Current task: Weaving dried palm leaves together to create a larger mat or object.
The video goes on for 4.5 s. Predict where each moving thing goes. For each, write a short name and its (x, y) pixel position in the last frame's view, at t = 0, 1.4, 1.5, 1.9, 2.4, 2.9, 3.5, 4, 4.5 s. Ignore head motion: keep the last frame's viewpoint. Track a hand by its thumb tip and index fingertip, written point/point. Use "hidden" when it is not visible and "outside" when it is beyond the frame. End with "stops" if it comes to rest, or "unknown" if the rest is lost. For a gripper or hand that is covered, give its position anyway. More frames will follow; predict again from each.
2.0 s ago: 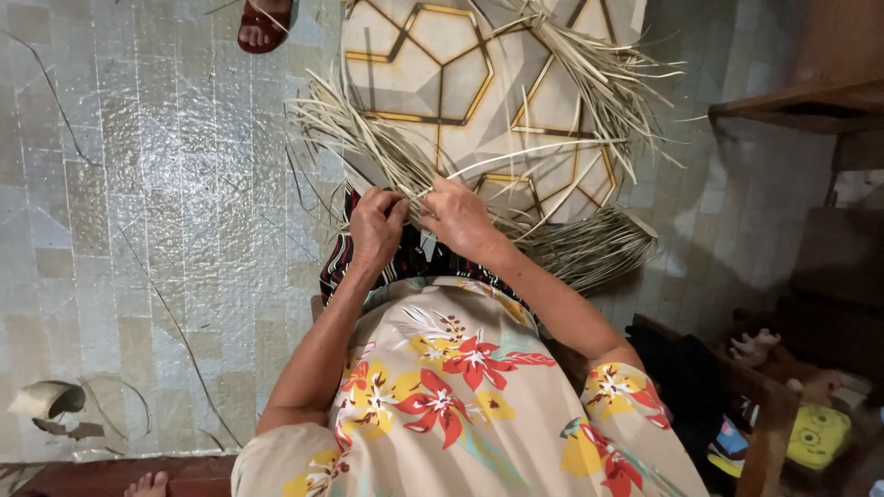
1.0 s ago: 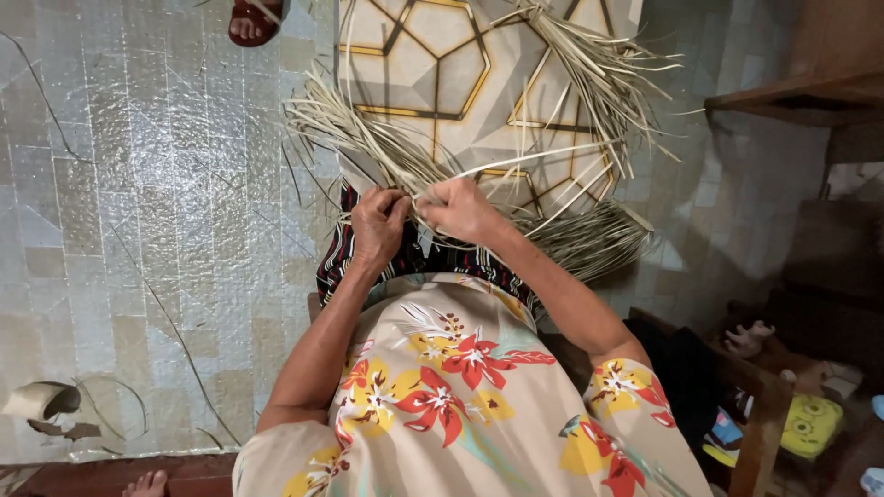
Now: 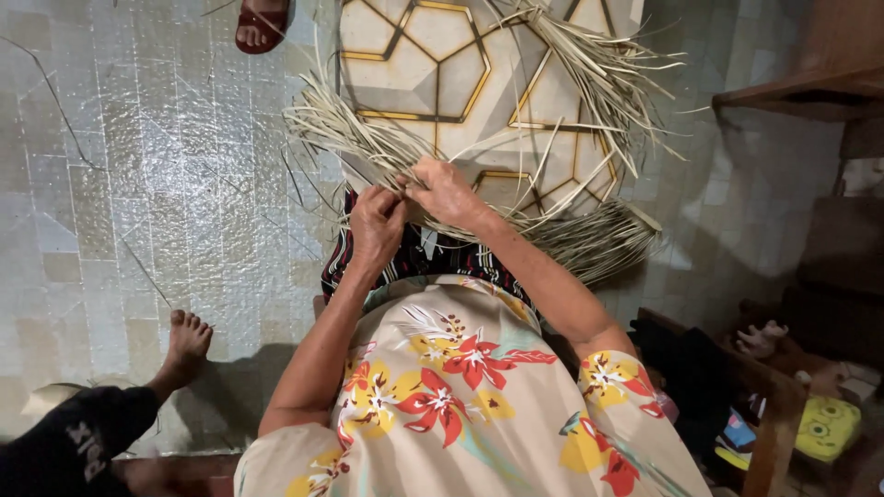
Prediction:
right hand: (404, 196)/(414, 192) (422, 219)/(426, 215) (423, 225)/(427, 224) (419, 212)/(396, 214) (414, 202)/(426, 196) (406, 224)/(415, 210) (430, 211)/(438, 211) (432, 206)/(434, 200) (422, 209)/(426, 209)

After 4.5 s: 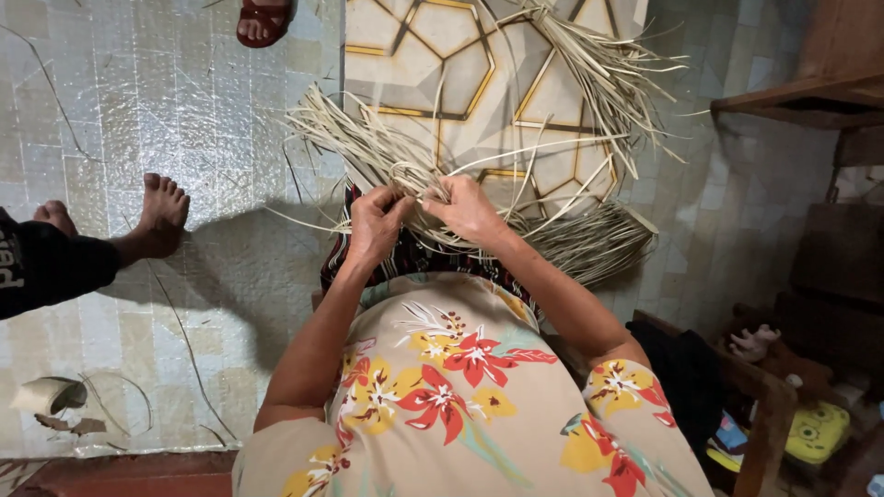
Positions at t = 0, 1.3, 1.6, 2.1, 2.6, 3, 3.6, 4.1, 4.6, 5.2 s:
partly woven palm leaf piece: (416, 195) (409, 198) (409, 194) (412, 199) (413, 197) (408, 194) (412, 197) (431, 209) (442, 193) (425, 202)
left hand: (417, 197)/(410, 208) (409, 197)/(403, 201) (404, 194)/(398, 207) (408, 192)/(404, 208) (413, 194)/(405, 203) (422, 196)/(414, 196) (406, 188)/(389, 211) (414, 203)/(406, 200) (425, 186)/(411, 206) (371, 139)/(371, 145)
right hand: (424, 207)/(429, 207) (409, 200)/(421, 192) (410, 218)/(416, 204) (419, 215)/(437, 216) (423, 226)/(428, 231) (411, 205)/(403, 214) (427, 218)/(437, 211) (534, 213)/(541, 201) (444, 251)/(437, 224) (450, 223)/(449, 228)

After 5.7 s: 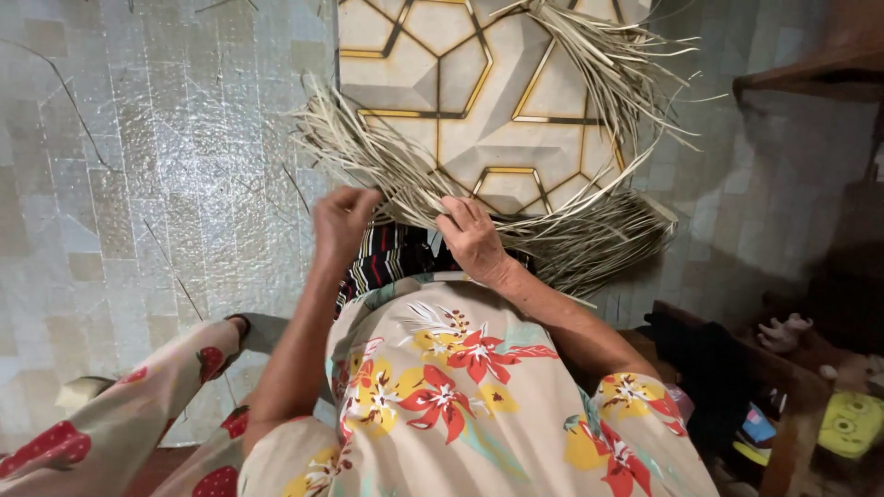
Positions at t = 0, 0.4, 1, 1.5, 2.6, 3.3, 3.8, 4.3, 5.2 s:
partly woven palm leaf piece: (418, 197) (420, 202) (415, 189) (413, 191) (438, 189) (468, 150) (442, 165) (437, 168) (422, 156)
left hand: (385, 196)/(380, 200) (392, 199)/(394, 198) (395, 197)/(390, 201) (407, 213)/(399, 210) (443, 273)/(426, 278) (332, 83)/(317, 82) (448, 190)/(426, 182) (434, 184)/(419, 182) (419, 167)/(413, 157)
right hand: (440, 216)/(443, 224) (418, 240)/(436, 220) (395, 214)/(388, 220) (413, 204)/(409, 211) (464, 224)/(460, 187) (490, 198)/(485, 188) (467, 200)/(468, 163) (464, 186)/(456, 162) (454, 181)/(450, 174)

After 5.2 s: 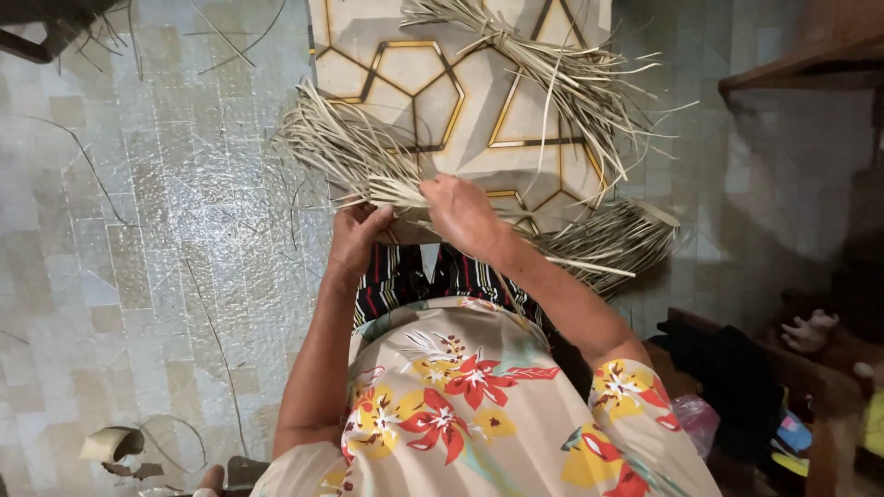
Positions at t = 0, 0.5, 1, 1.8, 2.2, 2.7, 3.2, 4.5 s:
partly woven palm leaf piece: (401, 191) (403, 211) (405, 229) (403, 223) (406, 225) (399, 213) (429, 197) (416, 217)
left hand: (394, 202)/(390, 194) (375, 204)/(370, 195) (348, 205)/(350, 209) (339, 205)/(343, 217) (341, 206)/(345, 216) (335, 202)/(351, 196) (307, 183)/(319, 211) (393, 178)/(390, 189)
right hand: (435, 211)/(431, 205) (429, 241)/(416, 224) (434, 268)/(427, 257) (464, 216)/(456, 196) (434, 228)/(427, 203) (426, 251)/(433, 198) (446, 240)/(454, 205) (467, 49)/(498, 3)

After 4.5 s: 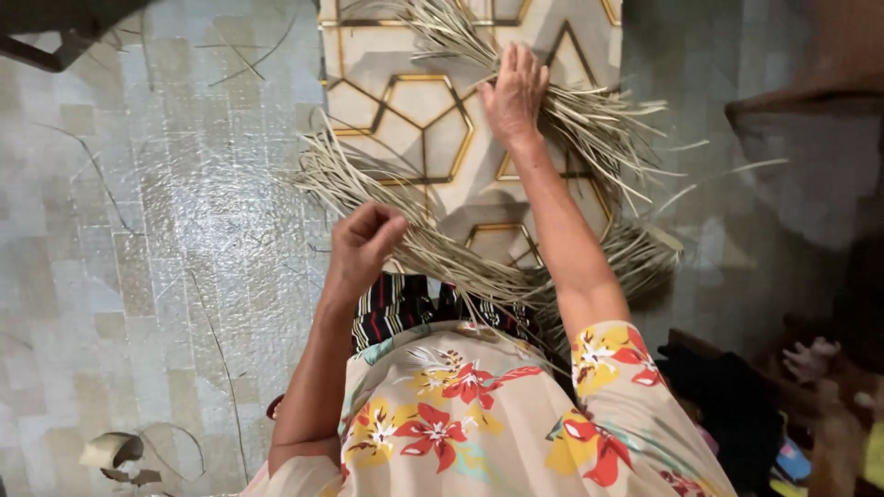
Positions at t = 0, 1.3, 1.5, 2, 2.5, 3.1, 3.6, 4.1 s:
tied bundle of palm strips: (525, 86) (542, 124) stops
single thin palm strip: hidden (95, 288) (406, 240) (430, 237) (418, 225) (495, 344) (530, 361) (538, 378)
left hand: (403, 222)/(401, 232) (96, 314)/(101, 293) (403, 246)/(407, 238) (349, 237)/(347, 231) (266, 237)/(257, 229) (420, 281)/(421, 278) (428, 270)/(428, 272) (406, 270)/(414, 271)
right hand: (478, 83)/(510, 40) (491, 136)/(490, 111) (405, 259)/(401, 236) (520, 248)/(519, 257) (586, 220)/(590, 227) (647, 433)/(652, 423) unknown

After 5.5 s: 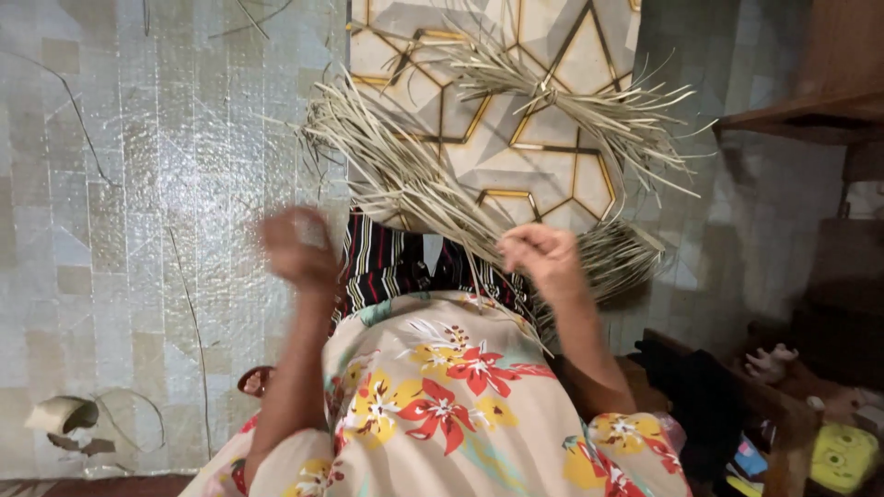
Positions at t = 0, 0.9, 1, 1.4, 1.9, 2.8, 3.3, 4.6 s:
single thin palm strip: (490, 246) (473, 229) (479, 218) (467, 222) (527, 209) (522, 210) (550, 198) (514, 215)
left hand: (300, 227)/(300, 221) (464, 242)/(462, 245) (439, 242)/(440, 240) (461, 234)/(464, 221) (418, 197)/(417, 199) (428, 173)/(428, 170) (451, 165)/(453, 164) (493, 211)/(487, 199)
right hand: (503, 241)/(498, 242) (488, 205)/(484, 218) (519, 191)/(513, 206) (470, 220)/(469, 224) (655, 218)/(649, 209) (641, 224)/(640, 219) (659, 229)/(668, 225) (545, 227)/(542, 218)

